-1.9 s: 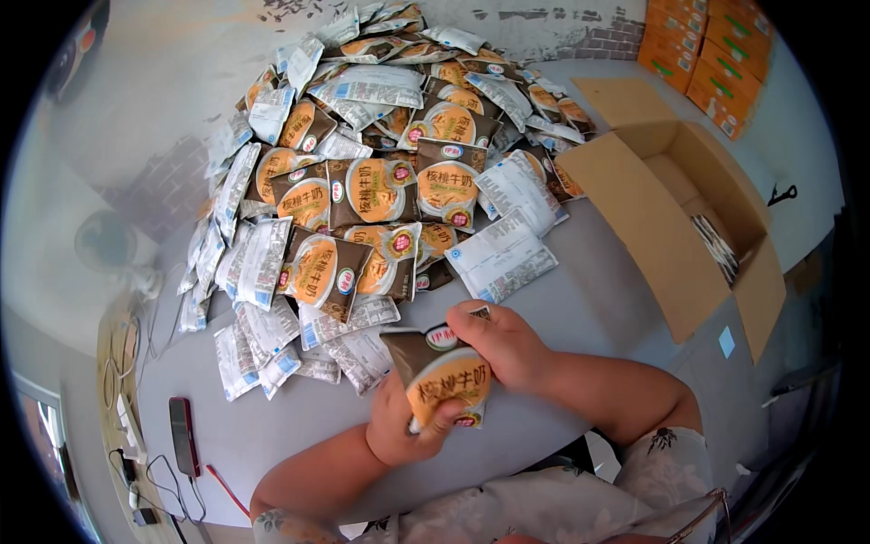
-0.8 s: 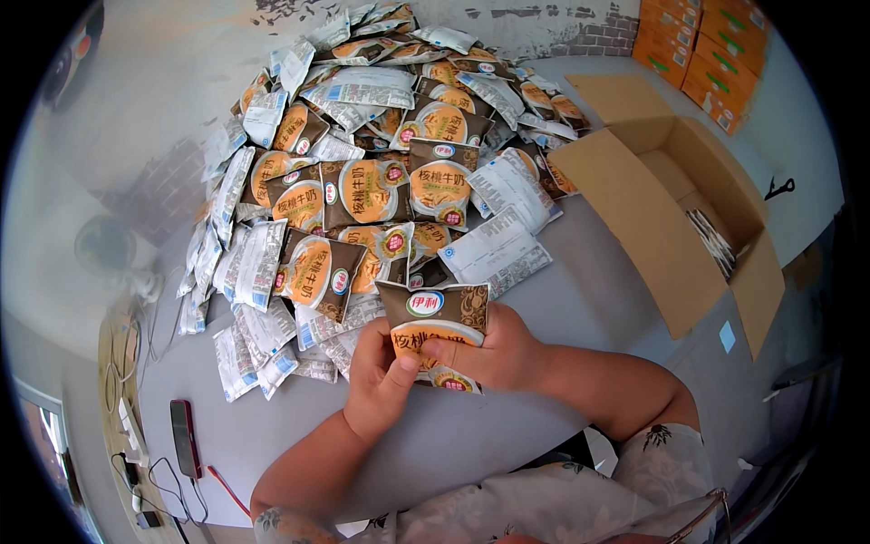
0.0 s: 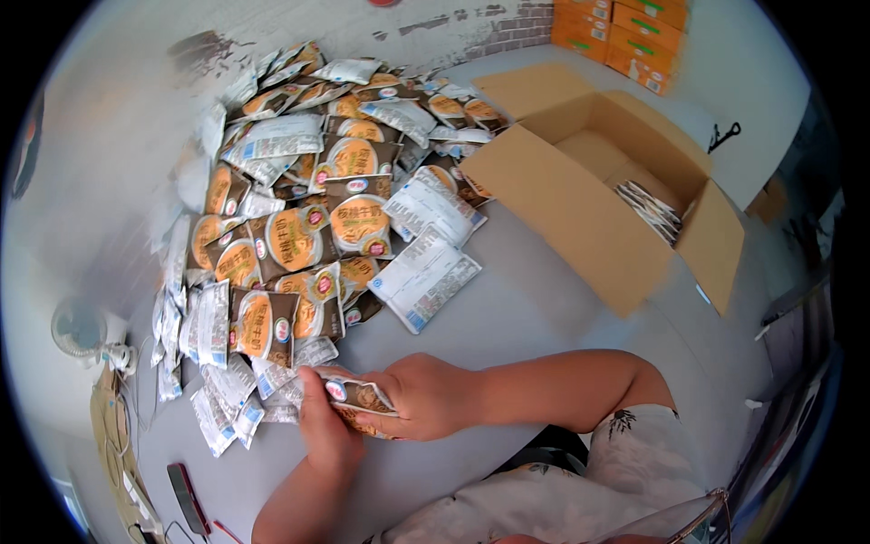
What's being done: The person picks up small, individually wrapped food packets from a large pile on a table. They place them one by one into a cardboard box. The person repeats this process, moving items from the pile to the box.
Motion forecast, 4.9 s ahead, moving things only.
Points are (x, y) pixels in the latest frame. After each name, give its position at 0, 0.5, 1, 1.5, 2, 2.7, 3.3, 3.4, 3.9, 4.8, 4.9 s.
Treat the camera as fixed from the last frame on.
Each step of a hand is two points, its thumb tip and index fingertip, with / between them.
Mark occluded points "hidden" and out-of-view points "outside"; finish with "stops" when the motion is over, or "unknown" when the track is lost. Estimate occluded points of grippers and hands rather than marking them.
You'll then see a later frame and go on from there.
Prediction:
brown and white walnut milk pouch: (360, 403) (325, 395) (332, 337) (382, 299) (376, 292) (370, 314) (368, 315) (365, 319) (381, 322) (389, 325) (395, 325)
left hand: (299, 371)/(337, 372) (282, 378)/(315, 367) (335, 382)/(331, 340) (354, 307)/(384, 271) (343, 290)/(348, 273) (362, 316)/(331, 290) (353, 303)/(338, 282) (349, 307)/(332, 287) (373, 309)/(353, 287) (397, 323)/(367, 288) (399, 332)/(366, 291)
right hand: (365, 424)/(355, 392) (359, 423)/(324, 366) (351, 381)/(339, 323) (370, 284)/(385, 249) (378, 266)/(382, 260) (373, 253)/(378, 279) (370, 266)/(373, 266) (369, 262)/(365, 265) (375, 256)/(385, 267) (374, 254)/(389, 283) (373, 258)/(383, 289)

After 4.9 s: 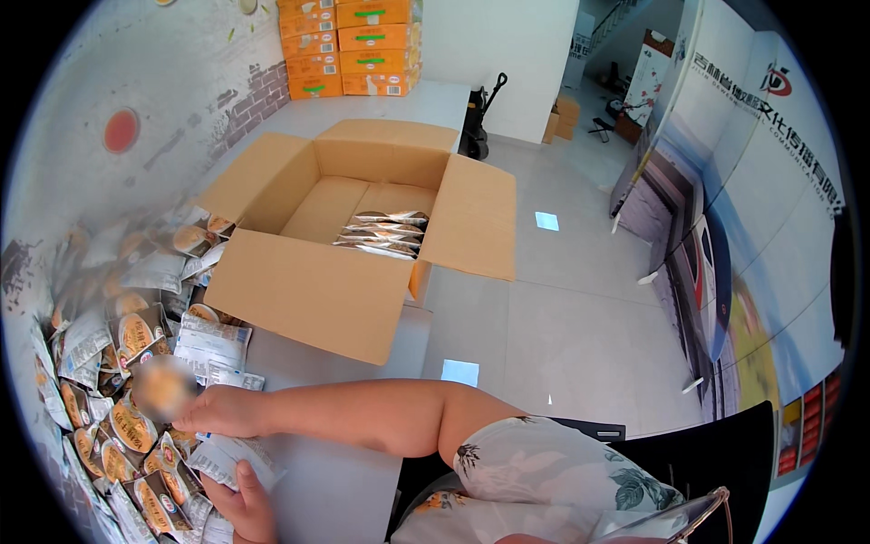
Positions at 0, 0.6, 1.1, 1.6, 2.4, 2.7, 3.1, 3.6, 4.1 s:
brown and white walnut milk pouch: (234, 460) (188, 452) (184, 459) (186, 465) (205, 462) (210, 448) (218, 457) (218, 457) (212, 465)
left hand: (235, 465)/(200, 443) (163, 471)/(164, 452) (150, 470)/(155, 446) (153, 470)/(154, 446) (155, 451)/(167, 432) (168, 471)/(151, 445) (216, 450)/(187, 434) (209, 440)/(195, 443) (170, 446)/(181, 445)
right hand: (177, 421)/(204, 438) (202, 479)/(211, 466) (211, 484)/(208, 464) (215, 492)/(203, 471) (224, 485)/(214, 471) (223, 477)/(216, 461) (243, 487)/(233, 471) (243, 492)/(233, 459) (206, 463)/(215, 454)

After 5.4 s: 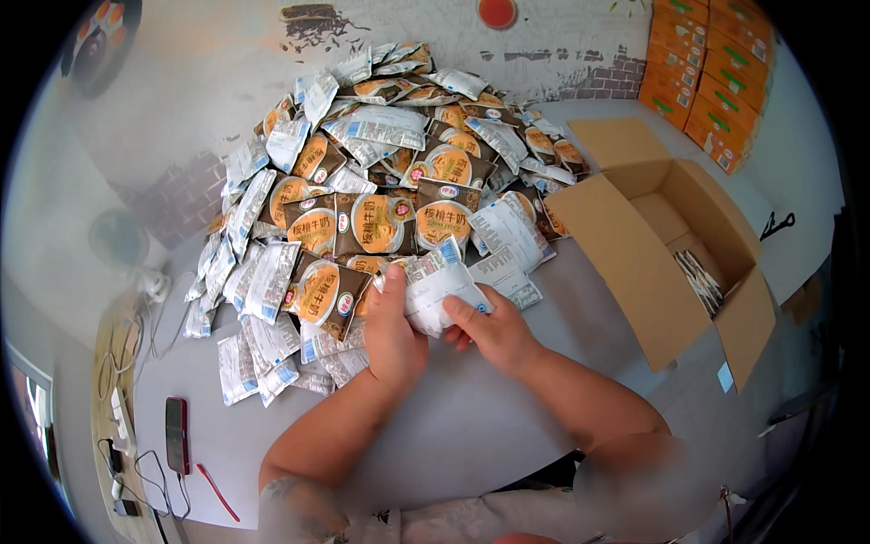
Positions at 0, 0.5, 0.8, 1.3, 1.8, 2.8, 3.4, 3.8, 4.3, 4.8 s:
brown and white walnut milk pouch: (435, 290) (433, 298) (446, 305) (457, 318) (455, 325) (442, 281) (447, 311) (475, 281) (465, 286) (513, 250)
left hand: (391, 270)/(410, 270) (409, 272)/(422, 269) (430, 277)/(436, 269) (439, 277)/(437, 276) (432, 280)/(436, 274) (406, 263)/(423, 253) (427, 278)/(437, 276) (468, 297)/(471, 296) (464, 297)/(465, 294) (422, 284)/(452, 283)
right hand: (448, 300)/(443, 305) (456, 313)/(439, 310) (452, 305)/(440, 297) (454, 314)/(448, 306) (450, 319)/(444, 314) (476, 279)/(467, 279) (451, 302)/(469, 308) (489, 267)/(482, 262) (477, 273)/(472, 268) (540, 236)/(528, 224)

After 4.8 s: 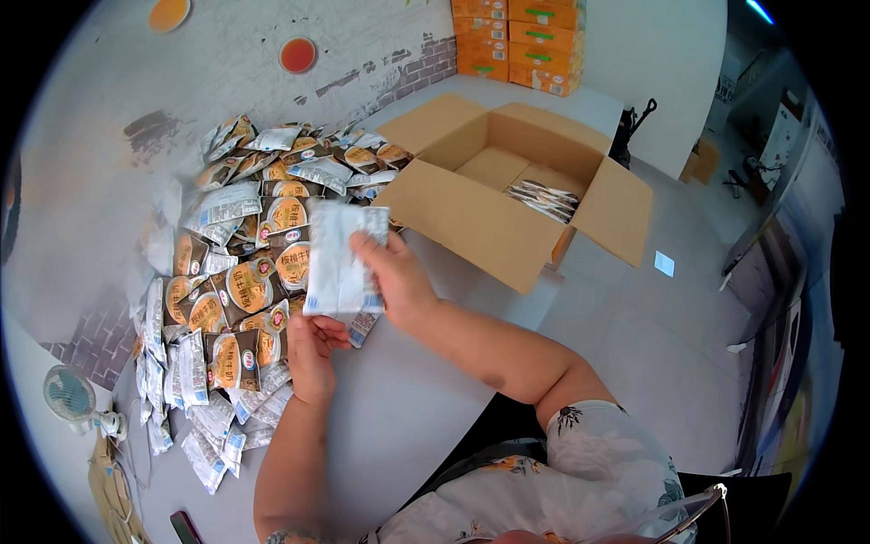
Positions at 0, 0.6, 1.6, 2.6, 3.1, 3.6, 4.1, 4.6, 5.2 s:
brown and white walnut milk pouch: (345, 258) (514, 128) (542, 185) hidden hidden hidden hidden hidden hidden
brown and white walnut milk pouch: (362, 324) (362, 324) (362, 324) (335, 310) (317, 312) (269, 489) (256, 467) (277, 465) (301, 475)
left hand: (296, 318)/(324, 308) (376, 341)/(369, 336) (380, 343)/(375, 339) (418, 387)/(402, 390) (320, 412)/(293, 396) (315, 468)/(331, 453) (317, 430)/(322, 412) (341, 435)/(354, 422) (377, 443)/(362, 424)
right hand: (359, 237)/(351, 232) (514, 125)/(519, 116) (535, 177)/(551, 178) (369, 304)/(366, 272) (379, 253)/(360, 246) (325, 406)/(313, 420) (311, 357)/(302, 375) (327, 393)/(329, 383) (319, 378)/(340, 395)

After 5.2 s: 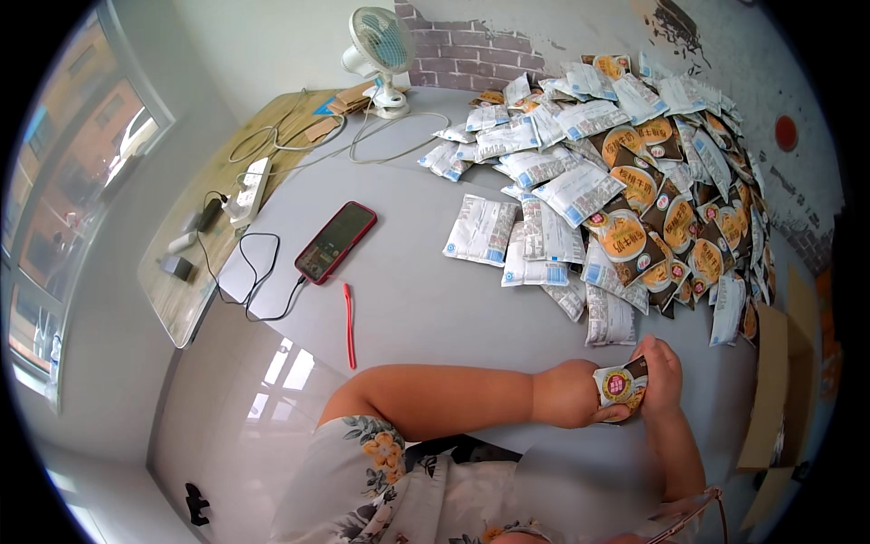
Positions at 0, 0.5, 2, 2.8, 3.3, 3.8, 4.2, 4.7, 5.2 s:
brown and white walnut milk pouch: (620, 389) (618, 387) (615, 417) (615, 396) (616, 386) (620, 392) (619, 356) (622, 354) (598, 384)
left hand: (618, 417)/(622, 392) (618, 411)/(612, 398) (606, 444)/(602, 414) (612, 420)/(615, 400) (608, 409)/(606, 391) (605, 419)/(610, 398) (609, 391)/(620, 361) (620, 350)/(609, 320) (610, 331)/(604, 357)
right hand: (652, 338)/(640, 361) (628, 361)/(636, 364) (639, 369)/(636, 400) (655, 345)/(634, 366) (643, 360)/(633, 358) (660, 340)/(632, 371) (608, 377)/(606, 361) (608, 364)/(609, 349) (584, 398)/(587, 368)

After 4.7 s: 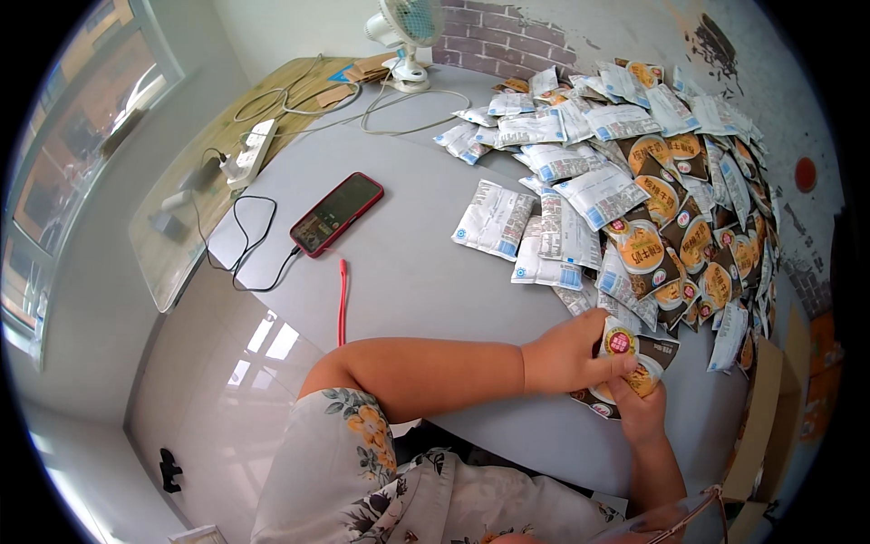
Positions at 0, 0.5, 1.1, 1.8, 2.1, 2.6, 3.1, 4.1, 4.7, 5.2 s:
brown and white walnut milk pouch: (627, 369) (600, 397) (612, 390) (607, 380) (606, 389) (609, 379) (613, 379) (626, 391) (609, 388) (616, 347)
left hand: (627, 364)/(617, 331) (619, 344)/(608, 369) (626, 331)/(620, 358) (631, 351)/(621, 355) (629, 344)/(617, 365) (631, 351)/(623, 360) (630, 349)/(622, 355) (616, 426)/(644, 366) (620, 402)/(619, 355) (633, 311)/(617, 307)
right hand: (610, 377)/(612, 360) (583, 410)/(589, 378) (600, 400)/(608, 369) (599, 391)/(607, 363) (602, 396)/(610, 370) (607, 387)/(607, 363) (608, 389)/(611, 362) (592, 398)/(607, 371) (588, 403)/(597, 387) (640, 357)/(636, 347)

